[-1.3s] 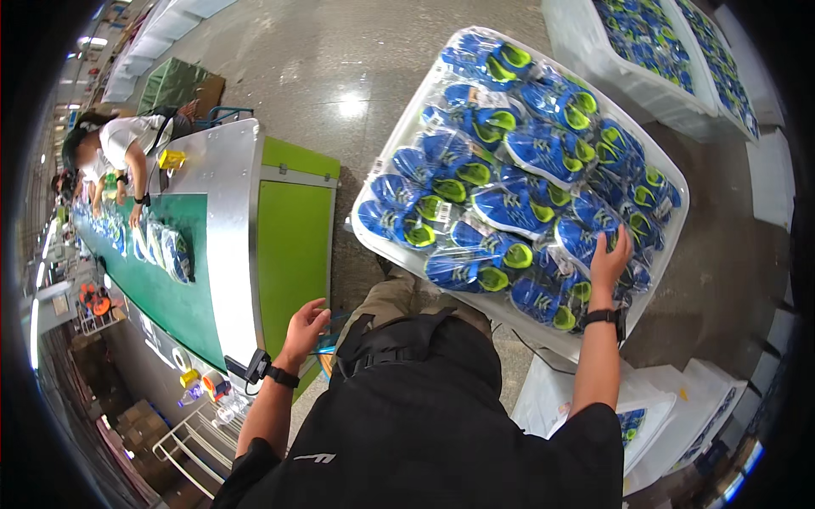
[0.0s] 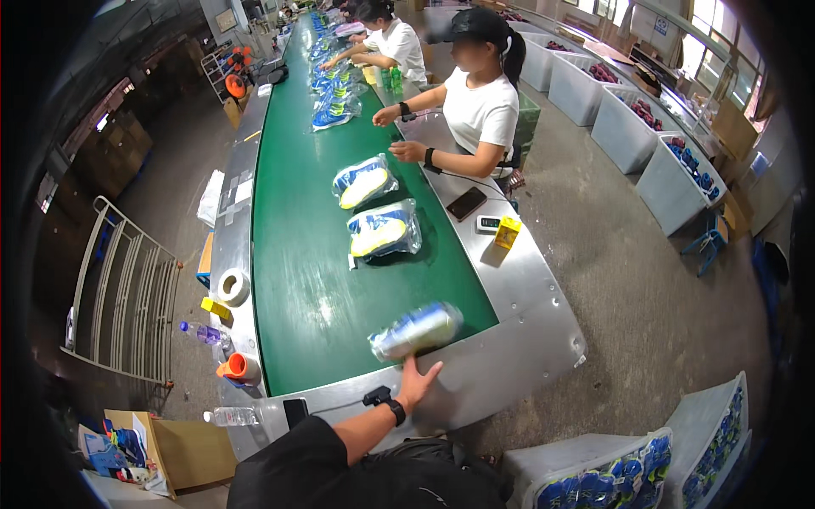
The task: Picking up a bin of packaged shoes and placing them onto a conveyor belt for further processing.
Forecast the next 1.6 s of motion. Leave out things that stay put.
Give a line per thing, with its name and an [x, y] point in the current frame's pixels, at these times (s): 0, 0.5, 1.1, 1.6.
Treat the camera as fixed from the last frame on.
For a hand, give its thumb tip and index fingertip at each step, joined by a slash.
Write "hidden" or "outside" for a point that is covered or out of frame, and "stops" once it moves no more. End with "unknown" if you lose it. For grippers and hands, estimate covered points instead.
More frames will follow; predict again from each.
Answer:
bagged pair of blue and lime sneakers: [416, 332] [422, 346] [498, 450] [437, 496]
left hand: [435, 363]/[412, 345] [395, 325]/[425, 323] [468, 404]/[501, 417] [418, 474]/[454, 469]
right hand: outside [544, 505]/[558, 497] [537, 452]/[535, 431] [496, 468]/[477, 459]

